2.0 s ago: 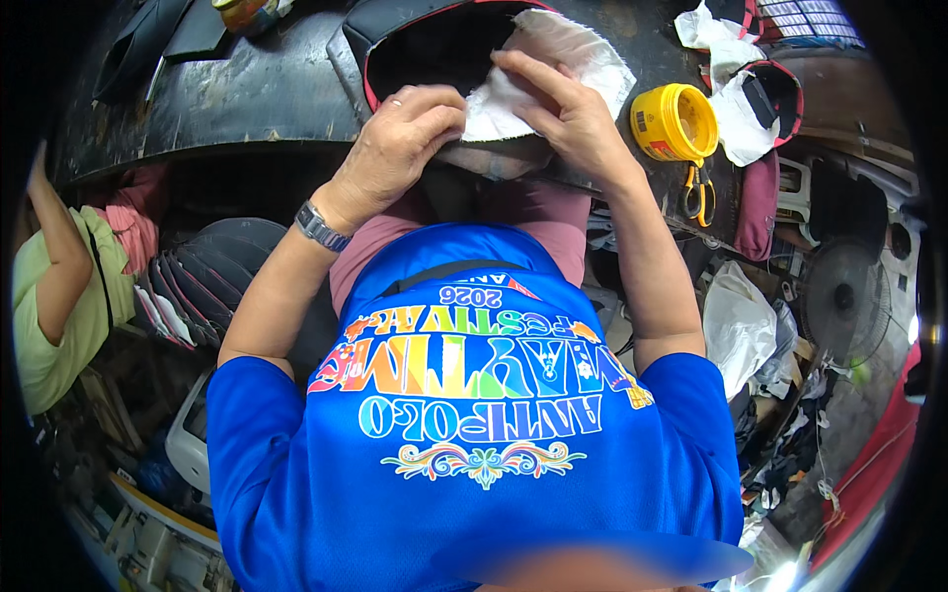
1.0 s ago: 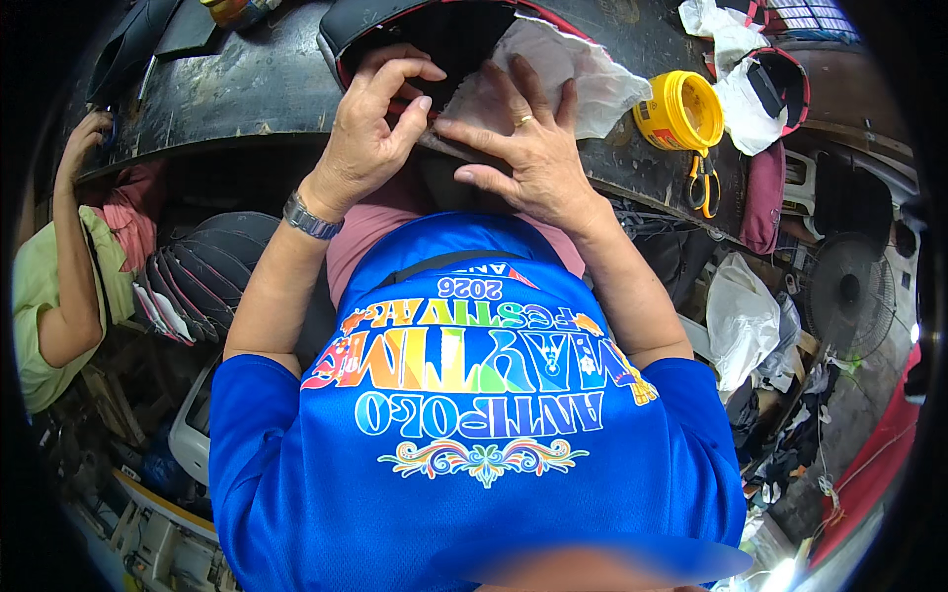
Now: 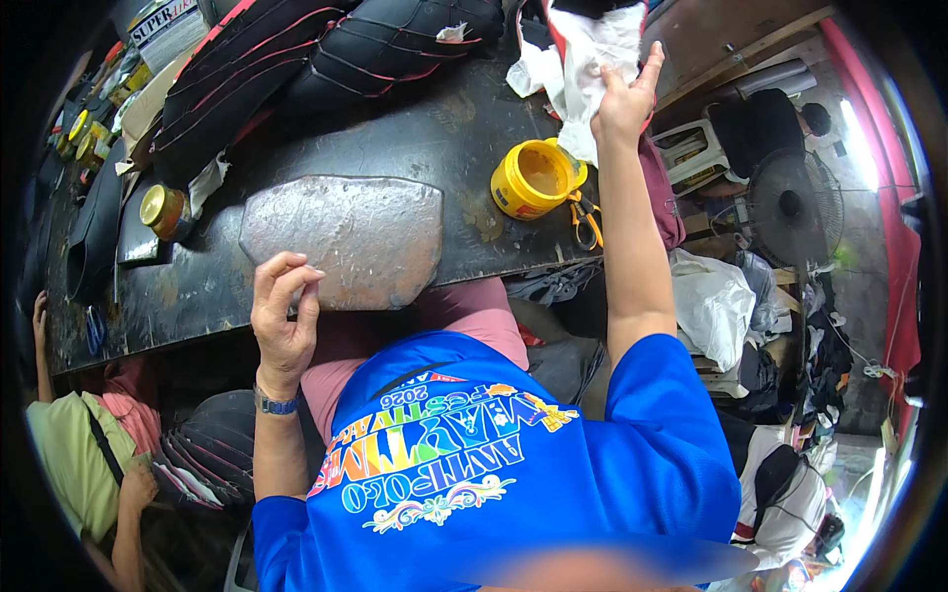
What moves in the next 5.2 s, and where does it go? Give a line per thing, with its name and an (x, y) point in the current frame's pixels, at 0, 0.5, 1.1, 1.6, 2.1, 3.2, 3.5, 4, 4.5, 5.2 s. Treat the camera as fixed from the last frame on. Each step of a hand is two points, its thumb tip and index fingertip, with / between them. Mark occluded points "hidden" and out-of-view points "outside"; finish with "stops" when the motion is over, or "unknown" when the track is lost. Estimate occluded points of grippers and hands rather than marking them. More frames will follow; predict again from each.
black and red shoe upper with white lining: (592, 52) (613, 98) stops
black and red shoe upper with white lining: hidden hidden hidden hidden hidden (363, 255) (351, 259) (363, 254) (374, 250) (386, 236)
left hand: (312, 283)/(316, 274) (313, 266)/(312, 246) (220, 25)/(215, 12) (225, 33)/(240, 16) (225, 105)/(243, 75) (461, 361)/(462, 345) (463, 373)/(465, 354) (354, 235)/(341, 207) (407, 209)/(413, 172) (379, 253)/(395, 183)
right hand: (600, 67)/(653, 42) (574, 60)/(620, 25) (546, 127)/(549, 129) (541, 136)/(549, 140) (571, 206)/(573, 194) (420, 203)/(434, 142) (401, 260)/(369, 208) (417, 237)/(417, 194) (427, 241)/(450, 140) (440, 210)/(424, 128)

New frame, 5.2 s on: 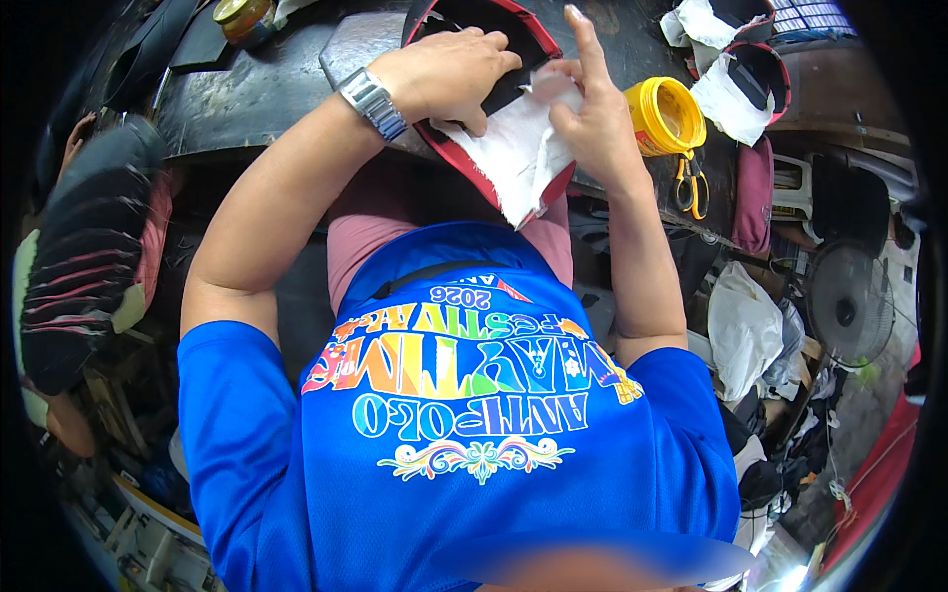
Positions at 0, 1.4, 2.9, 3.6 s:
left hand: (472, 119)/(516, 58) (501, 111)/(546, 73) (499, 109)/(545, 69) (505, 108)/(535, 72)
right hand: (558, 100)/(578, 13) (548, 122)/(562, 82) (540, 114)/(584, 72) (539, 122)/(546, 88)

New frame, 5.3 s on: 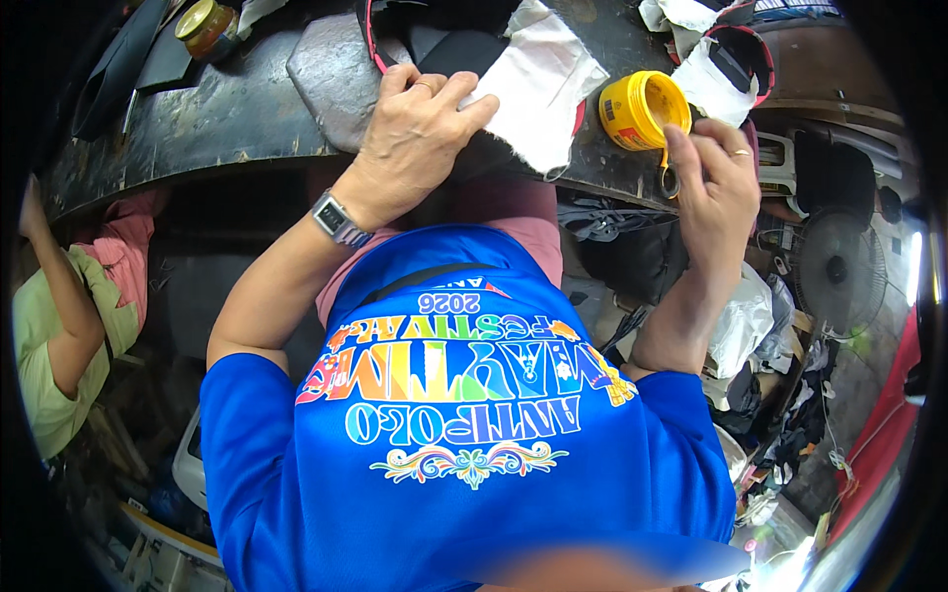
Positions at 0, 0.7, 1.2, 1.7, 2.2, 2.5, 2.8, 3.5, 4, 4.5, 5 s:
black and red shoe upper with white lining: (481, 71) (470, 78) (468, 80) (465, 75) (466, 80) (465, 82) (461, 85) (465, 85) (471, 84) (464, 83) (460, 84)
left hand: (460, 115)/(485, 99) (448, 142)/(477, 104) (441, 134)/(461, 117) (445, 144)/(448, 135) (449, 172)/(438, 161) (409, 130)/(413, 114) (401, 128)/(409, 115) (437, 141)/(439, 109) (444, 138)/(446, 121) (422, 147)/(428, 133) (399, 139)/(413, 123)
right hand: (665, 134)/(680, 119) (499, 142)/(511, 79) (503, 129)/(503, 100) (495, 125)/(496, 88) (475, 144)/(470, 118) (461, 162)/(456, 135) (452, 190)/(444, 163) (499, 159)/(488, 126) (459, 163)/(470, 120) (461, 163)/(462, 127) (445, 182)/(438, 151)

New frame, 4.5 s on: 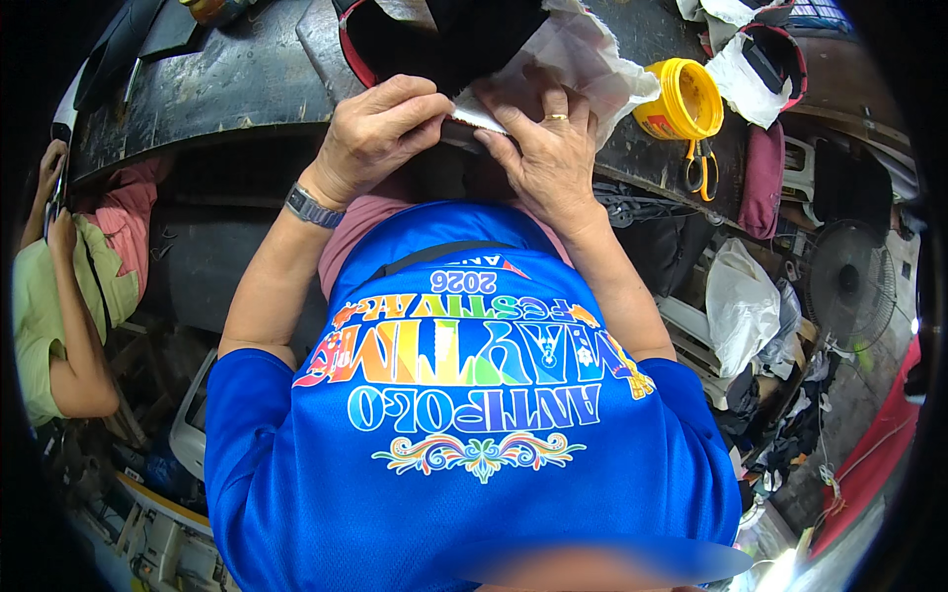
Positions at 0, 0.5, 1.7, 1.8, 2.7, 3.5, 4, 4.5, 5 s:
black and red shoe upper with white lining: (489, 53) (483, 54) (790, 45) (776, 44) (756, 54) stops
left hand: (439, 117)/(447, 103) (415, 107)/(432, 91) (415, 93)/(424, 80) (425, 100)/(436, 86) (427, 57)/(438, 42) unknown
right hand: (479, 136)/(483, 98) (462, 155)/(457, 123) (797, 94)/(851, 124) (779, 89)/(831, 116) (709, 85)/(708, 94) (652, 160)/(659, 129) (548, 75)/outside (543, 61)/outside (541, 60)/(589, 7)

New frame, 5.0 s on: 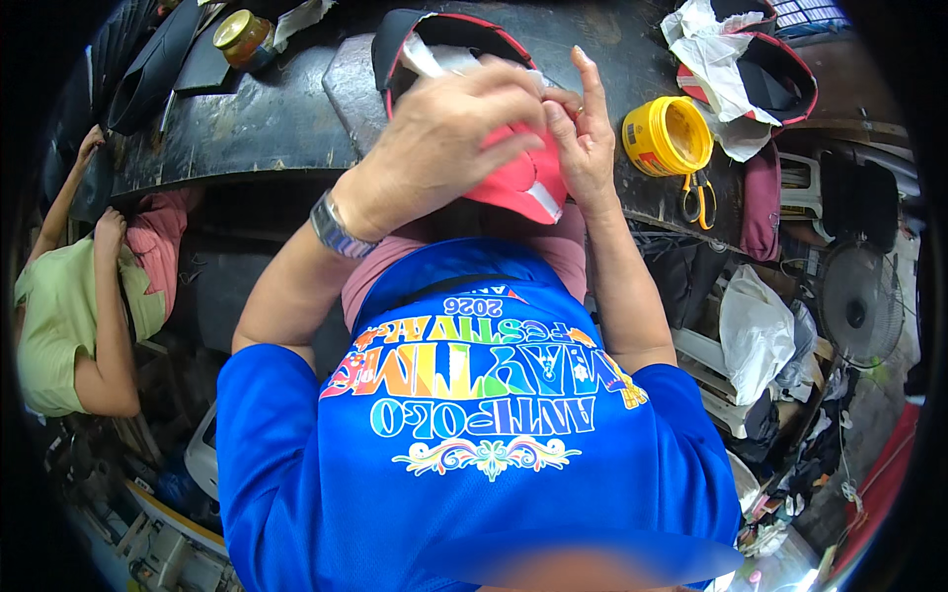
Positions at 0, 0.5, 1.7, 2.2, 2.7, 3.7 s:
black and red shoe upper with white lining: (474, 111) (458, 121) (447, 120) (453, 113) (467, 109) (465, 107)
left hand: (519, 142)/(530, 107) (457, 141)/(488, 87) (511, 218)/(506, 135) (471, 110)/(468, 78) (459, 113)/(484, 82) (454, 112)/(499, 83)
right hand: (538, 107)/(578, 53) (521, 101)/(498, 50) (553, 101)/(577, 57) (520, 93)/(521, 39) (532, 71)/(534, 8) (522, 96)/(520, 67)

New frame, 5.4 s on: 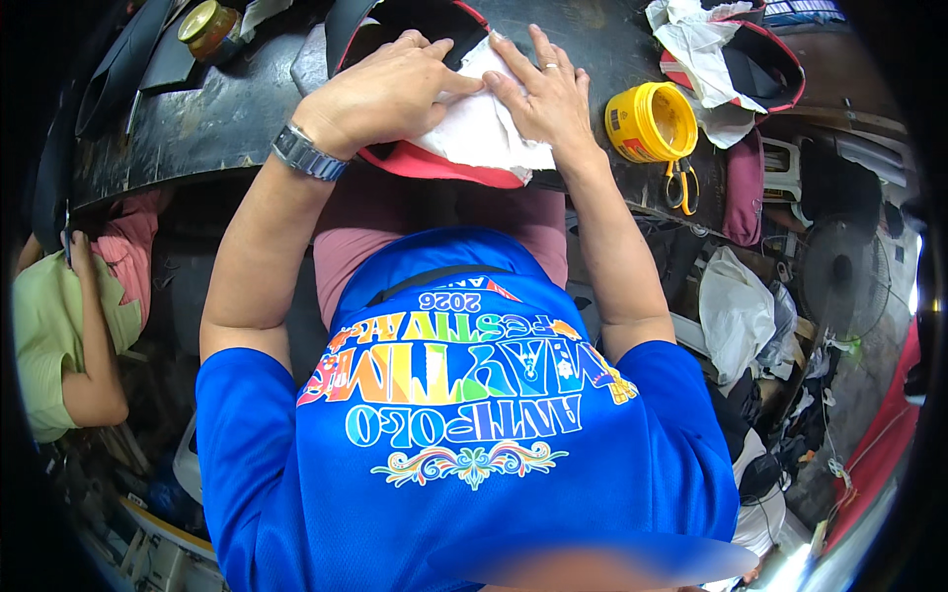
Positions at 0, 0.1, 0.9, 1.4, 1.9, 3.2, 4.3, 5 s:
black and red shoe upper with white lining: (437, 89) (437, 89) (463, 63) (463, 73) (464, 75) (457, 71) (455, 73) (460, 61)
left hand: (438, 102)/(476, 79) (437, 102)/(475, 79) (459, 137)/(451, 124) (446, 80)/(463, 59) (447, 126)/(450, 115) (428, 149)/(454, 116) (403, 89)/(446, 52) (403, 89)/(438, 55)
right hand: (483, 83)/(490, 46) (484, 80)/(492, 43) (580, 83)/(620, 17) (556, 82)/(576, 21) (562, 75)/(619, 29) (495, 148)/(479, 116) (473, 157)/(468, 114) (444, 201)/(433, 159)

